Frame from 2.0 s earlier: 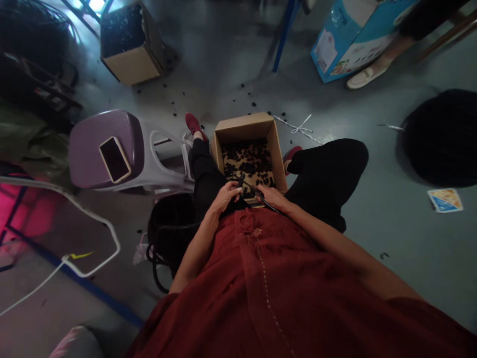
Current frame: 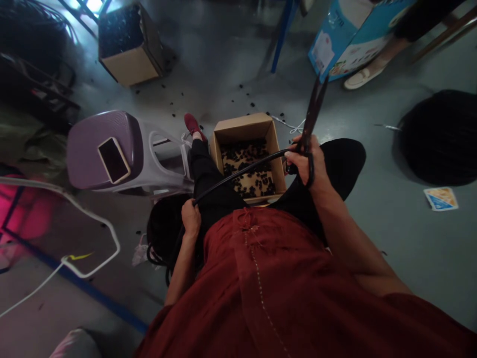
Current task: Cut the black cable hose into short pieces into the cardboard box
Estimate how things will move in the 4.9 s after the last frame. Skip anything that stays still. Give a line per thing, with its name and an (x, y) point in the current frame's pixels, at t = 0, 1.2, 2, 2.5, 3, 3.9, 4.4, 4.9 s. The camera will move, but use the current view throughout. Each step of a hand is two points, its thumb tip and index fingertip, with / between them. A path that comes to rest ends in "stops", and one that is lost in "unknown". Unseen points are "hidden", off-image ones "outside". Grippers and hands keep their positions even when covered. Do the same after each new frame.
large black-handled scissors: (309, 129) (287, 135) (277, 155) (275, 172) (262, 186) (263, 193) stops
long black cable hose: (238, 173) (262, 176) (261, 183) (232, 163) (236, 173) (242, 179) stops
left hand: (196, 204)/(196, 200) (252, 196)/(255, 183) (260, 193)/(261, 182) (230, 171)/(233, 167) (234, 181)/(236, 173) (238, 186)/(242, 178) stops
right hand: (286, 156)/(293, 142) (281, 153)/(280, 141) (265, 165)/(267, 160) (269, 179)/(269, 171) (260, 200)/(259, 186) (258, 204)/(257, 188) (260, 199)/(258, 190) (265, 200)/(260, 194)

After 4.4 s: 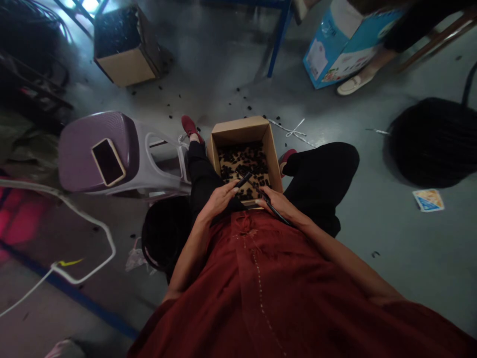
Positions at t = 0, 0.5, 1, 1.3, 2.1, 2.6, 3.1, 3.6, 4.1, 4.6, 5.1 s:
large black-handled scissors: (262, 196) (261, 196) (262, 196) (261, 196) (261, 191) (265, 177) (265, 169) (296, 151) (289, 161) (284, 166) (284, 158)
long black cable hose: (241, 182) (242, 183) (242, 182) (240, 185) (232, 185) (239, 185) (248, 190) (253, 185) (249, 179) (258, 181) (256, 175)
left hand: (237, 189)/(241, 182) (237, 190)/(240, 182) (237, 189)/(239, 182) (236, 190)/(239, 183) (234, 191)/(233, 181) (242, 193)/(243, 179) (250, 201)/(254, 191) (235, 210)/(236, 199) (231, 193)/(233, 183) (249, 190)/(250, 182) (245, 181)/(248, 178)
right hand: (257, 201)/(255, 192) (263, 203)/(258, 197) (264, 202)/(260, 197) (262, 202)/(259, 197) (260, 198)/(260, 194) (259, 186)/(259, 182) (255, 183)/(256, 171) (282, 161)/(286, 152) (275, 173)/(279, 163) (272, 175)/(271, 164) (271, 168)/(270, 159)

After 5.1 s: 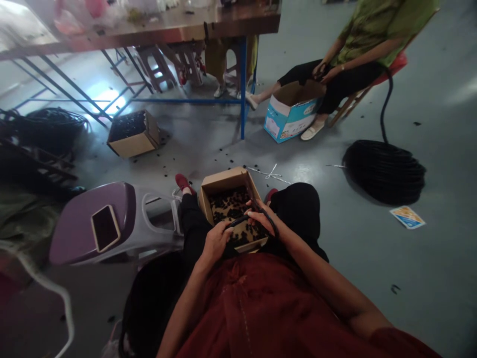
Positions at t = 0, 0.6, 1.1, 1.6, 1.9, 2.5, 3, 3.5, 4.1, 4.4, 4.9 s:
large black-handled scissors: (256, 204) (256, 200) (251, 210) (246, 205) (254, 212) (248, 203) (248, 212) (251, 210) stops
long black cable hose: (238, 221) (241, 223) (242, 227) (233, 229) (242, 234) (242, 229) (240, 231) (238, 227) (240, 228) (239, 226) (238, 223)
left hand: (229, 228)/(233, 225) (233, 231)/(238, 230) (238, 234)/(241, 232) (229, 232)/(234, 235) (240, 243)/(241, 237) (240, 236)/(248, 240) (242, 238)/(245, 239) (240, 233)/(242, 233) (241, 231)/(246, 237) (239, 232)/(242, 233) (239, 230)/(243, 237)
right hand: (248, 214)/(248, 206) (250, 214)/(249, 206) (248, 217)/(244, 206) (242, 222)/(241, 209) (246, 222)/(246, 213) (240, 217)/(241, 207) (242, 222)/(242, 212) stops

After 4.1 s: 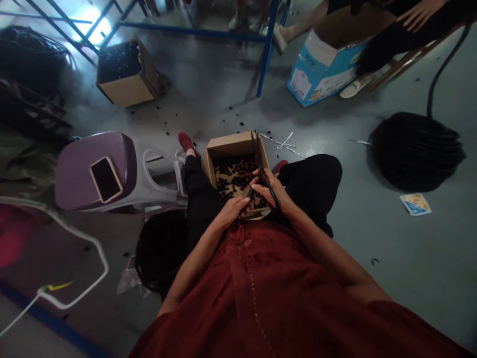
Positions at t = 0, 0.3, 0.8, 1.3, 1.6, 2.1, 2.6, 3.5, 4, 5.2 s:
large black-handled scissors: (262, 172) (263, 176) (264, 175) (262, 181) (258, 182) (256, 199) (246, 199) stops
long black cable hose: (250, 195) (248, 193) (248, 189) (246, 194) (242, 191) (229, 191) (227, 190) (231, 193) (234, 194) (232, 198)
left hand: (251, 198)/(254, 204) (247, 199)/(250, 200) (248, 197)/(250, 204) (249, 197)/(252, 207) (240, 193)/(243, 201) (230, 191)/(234, 193) (226, 193)/(228, 189) (231, 198)/(232, 190) (234, 200)/(233, 192) (233, 196)/(237, 201)
right hand: (252, 187)/(253, 175) (254, 189)/(255, 178) (254, 188)/(256, 177) (252, 192)/(253, 180) (253, 194)/(253, 182) (251, 204)/(251, 193) (249, 211)/(248, 200) (248, 211)/(250, 201) (247, 211)/(250, 202) (253, 208)/(249, 203)

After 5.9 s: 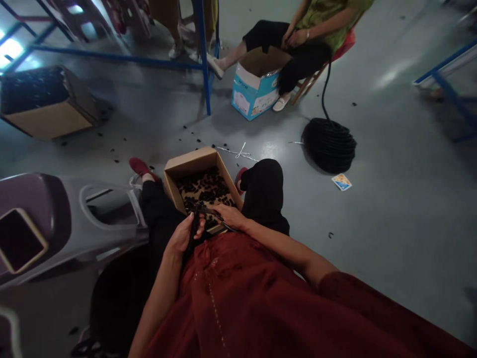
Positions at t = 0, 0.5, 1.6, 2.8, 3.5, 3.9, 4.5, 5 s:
long black cable hose: (197, 217) (196, 219) (200, 216) (197, 217) (194, 216) (193, 219) (212, 223) (211, 225)
left hand: (195, 214)/(203, 217) (197, 216)/(202, 220) (201, 218)/(201, 225) (201, 220)/(197, 220) (199, 220)/(196, 220) (195, 221)/(197, 225) (213, 227)/(214, 235) (215, 230)/(217, 226)

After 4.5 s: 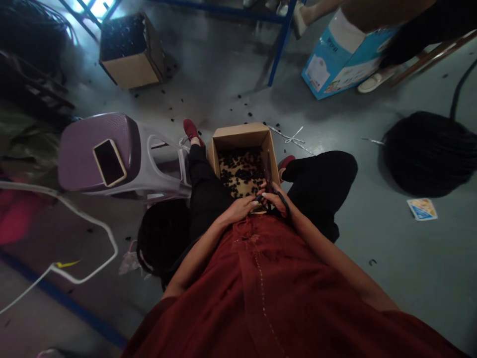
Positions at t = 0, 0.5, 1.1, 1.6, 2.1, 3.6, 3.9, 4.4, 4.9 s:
large black-handled scissors: (270, 184) (268, 182) (290, 172) (277, 180) (264, 191) (259, 199) stops
long black cable hose: (257, 199) (255, 201) (262, 194) (251, 190) (226, 185) (241, 185) (241, 185) (239, 186) (238, 187)
left hand: (258, 203)/(256, 210) (258, 207)/(260, 204) (255, 207)/(259, 199) (250, 196)/(251, 194) (230, 182)/(234, 184) (238, 191)/(241, 195) (238, 191)/(240, 196) (233, 185)/(236, 187) (233, 185)/(237, 189)
right hand: (263, 195)/(263, 187) (260, 195)/(262, 186) (278, 184)/(281, 175) (266, 185)/(269, 181) (256, 195)/(257, 189) (252, 203)/(253, 194) (253, 202)/(252, 196) stops

